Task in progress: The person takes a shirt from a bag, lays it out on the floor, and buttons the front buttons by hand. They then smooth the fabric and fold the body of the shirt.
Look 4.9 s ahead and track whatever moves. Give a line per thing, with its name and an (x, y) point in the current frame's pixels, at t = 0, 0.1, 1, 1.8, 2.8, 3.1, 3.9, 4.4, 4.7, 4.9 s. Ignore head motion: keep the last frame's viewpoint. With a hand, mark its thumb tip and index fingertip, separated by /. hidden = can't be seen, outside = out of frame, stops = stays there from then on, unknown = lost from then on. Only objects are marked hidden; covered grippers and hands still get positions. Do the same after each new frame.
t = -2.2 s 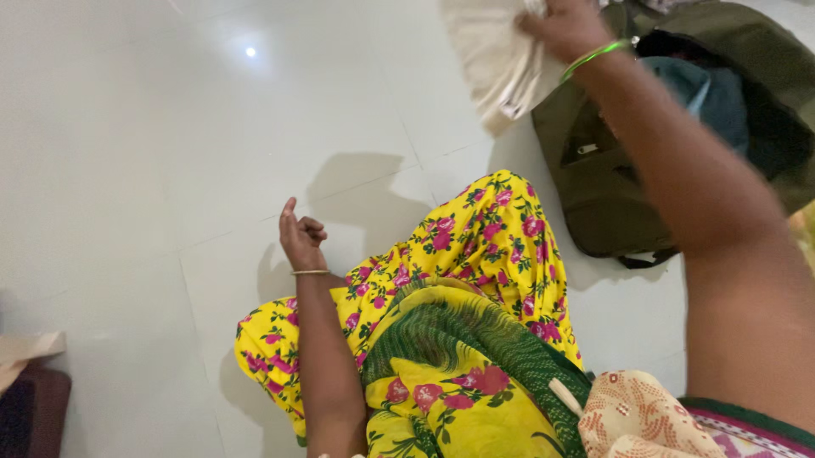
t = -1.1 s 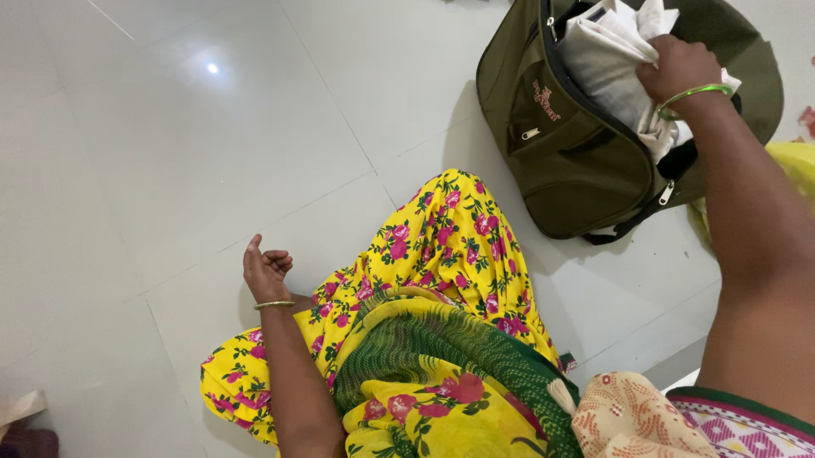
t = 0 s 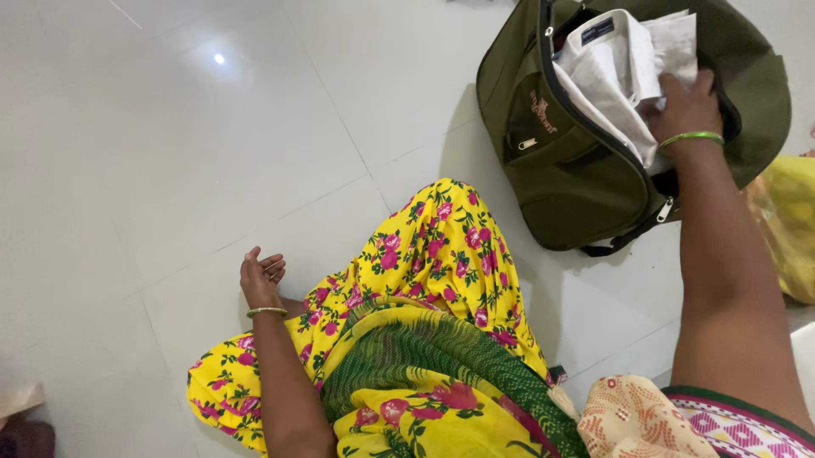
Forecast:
white collared shirt: (624, 79) (618, 71) (621, 86) (599, 91) (606, 83) stops
grey-brown patterned long-sleeve shirt: hidden hidden outside outside outside outside outside outside (453, 3) (471, 23)
left hand: (247, 255)/(259, 248) (246, 255)/(258, 248) (269, 252)/(278, 252) (369, 210)/(359, 172) (357, 230)/(346, 186) (355, 231)/(346, 190) (353, 211)/(350, 181) (388, 149)/(351, 119) (365, 158)/(369, 139) (369, 178)/(366, 170)
right hand: (651, 114)/(667, 79) (652, 102)/(662, 82) (614, 119)/(616, 57) (561, 108)/(557, 75) (487, 25)/outside (496, 4)/outside unknown

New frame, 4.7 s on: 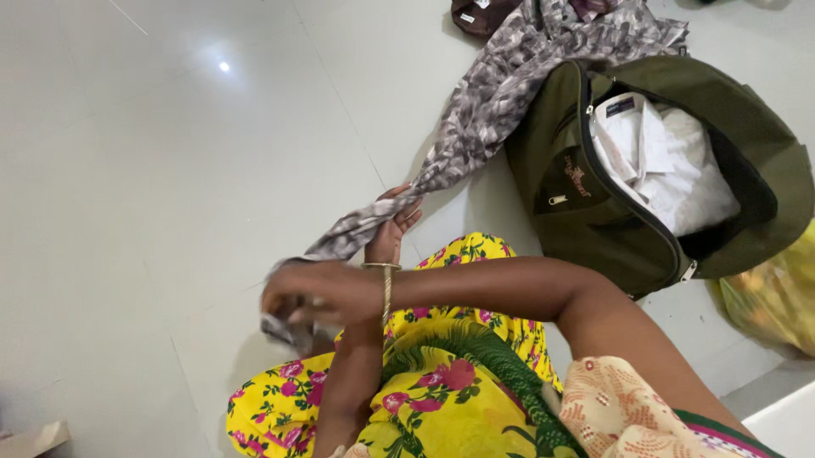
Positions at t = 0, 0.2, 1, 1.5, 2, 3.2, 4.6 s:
grey-brown patterned long-sleeve shirt: (499, 89) (505, 93) (437, 145) (403, 175) (338, 273) (366, 241) (412, 239)
left hand: (394, 207)/(398, 188) (396, 224)/(393, 217) (252, 292)/(244, 289) (189, 316)/(166, 305) (225, 314)/(200, 307) (360, 264)/(349, 246) (332, 289)/(330, 269)
right hand: (294, 322)/(271, 309) (401, 225)/(370, 196) (429, 206)/(421, 199) (364, 265)/(358, 255) (300, 396)/(298, 381) (352, 273)/(350, 268) (644, 46)/(608, 50)

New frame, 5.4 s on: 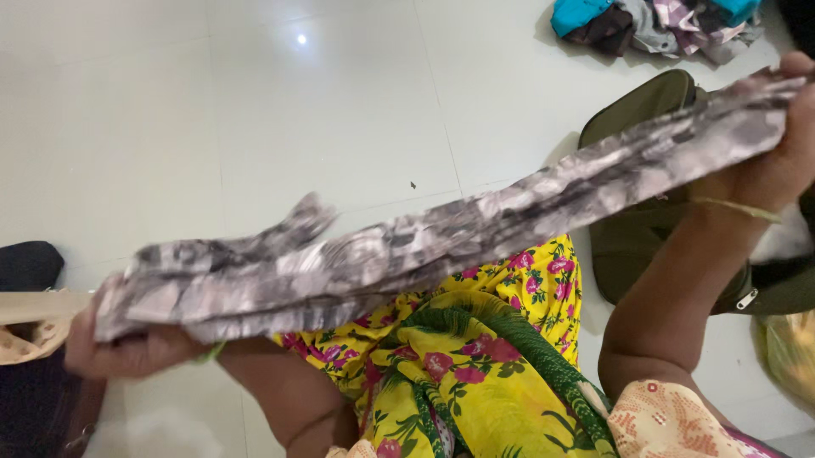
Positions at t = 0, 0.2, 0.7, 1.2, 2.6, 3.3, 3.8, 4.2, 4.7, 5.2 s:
grey-brown patterned long-sleeve shirt: (427, 242) (418, 210) (392, 218) (387, 219) (373, 224) (386, 212) (380, 216) (382, 214) (385, 212) (392, 209)
left hand: (122, 289)/(106, 296) (194, 155)/(178, 149) (382, 221)/(366, 203) (404, 250)/(401, 240) (324, 221)/(317, 209) (358, 174)/(355, 154) (312, 236)/(313, 235) (339, 258)/(333, 245) (340, 237)/(337, 234) (374, 260)/(371, 259)
right hand: (786, 95)/(772, 86) (691, 43)/(694, 28) (493, 157)/(516, 129) (455, 238)/(451, 220) (434, 214)/(431, 202) (409, 178)/(404, 148) (444, 234)/(433, 226) (444, 241)/(431, 224) (448, 229)/(432, 219) (442, 244)/(431, 236)

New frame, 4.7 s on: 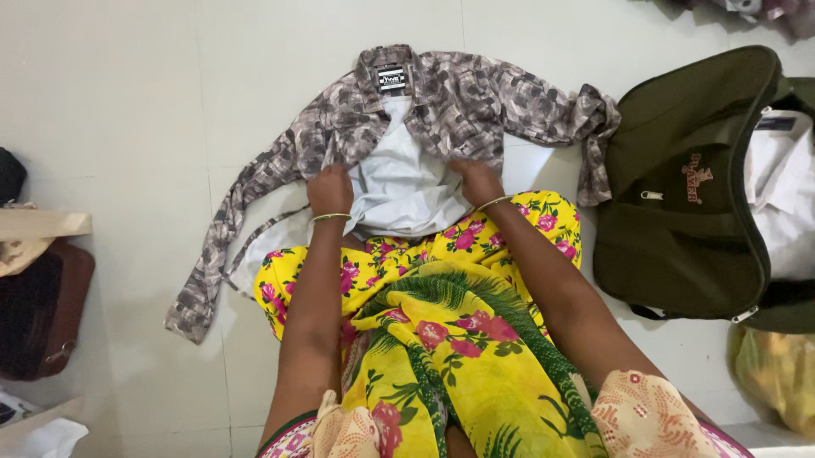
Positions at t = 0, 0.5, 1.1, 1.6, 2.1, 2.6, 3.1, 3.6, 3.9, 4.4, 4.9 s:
left hand: (345, 173)/(342, 170) (380, 201)/(377, 200) (386, 212)/(385, 201) (392, 190)/(387, 180) (398, 190)/(391, 165) (391, 176)/(390, 160) (386, 168)/(386, 161) (383, 154)/(381, 150) (389, 141)/(388, 136) (389, 132)/(389, 121) (399, 132)/(392, 121)
right hand: (465, 177)/(448, 164) (455, 193)/(444, 183) (452, 206)/(440, 191) (445, 188)/(434, 174) (443, 187)/(430, 169) (443, 182)/(428, 164) (435, 178)/(425, 162) (435, 158)/(429, 147) (435, 143)/(430, 136) (433, 142)/(432, 128) (425, 122)/(428, 112)

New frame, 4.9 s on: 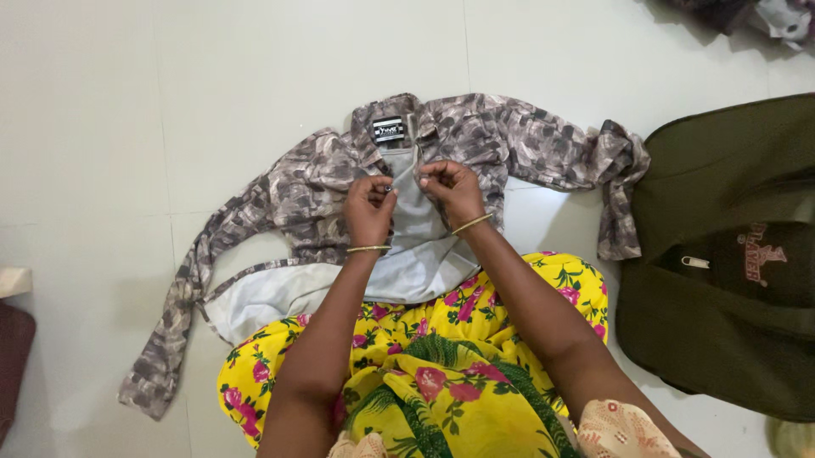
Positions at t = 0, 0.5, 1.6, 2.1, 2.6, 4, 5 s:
right hand: (422, 182)/(425, 172) (421, 188)/(430, 177) (418, 188)/(425, 177) (419, 189)/(426, 181) (413, 194)/(421, 187) (405, 202)/(411, 188) (415, 190)/(416, 171)

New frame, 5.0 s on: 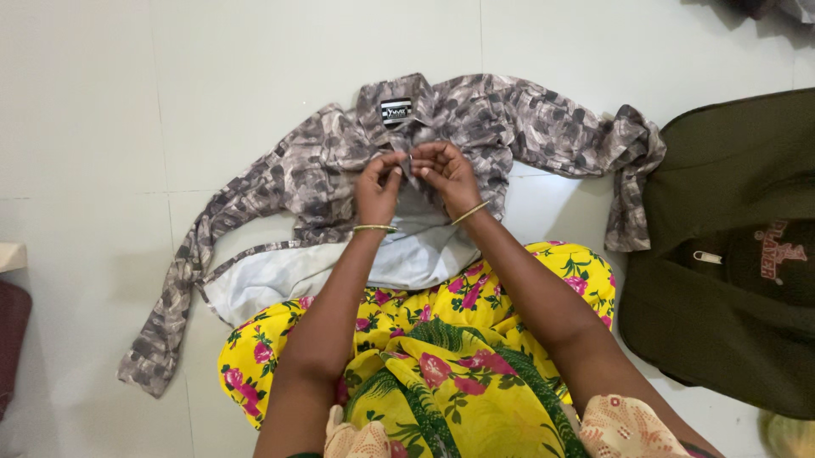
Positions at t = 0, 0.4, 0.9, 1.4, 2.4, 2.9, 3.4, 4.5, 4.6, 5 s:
left hand: (400, 172)/(401, 159) (376, 177)/(383, 158) (362, 191)/(364, 179) (384, 205)/(384, 200) (384, 202)/(380, 196) (391, 196)/(390, 186) (410, 202)/(404, 184) (415, 205)/(408, 190) stops
right hand: (422, 171)/(424, 151) (437, 173)/(437, 145) (453, 187)/(449, 176) (430, 214)/(431, 203) (438, 198)/(438, 195) (437, 192)/(437, 189) (429, 201)/(429, 190) (425, 204)/(424, 196) stops

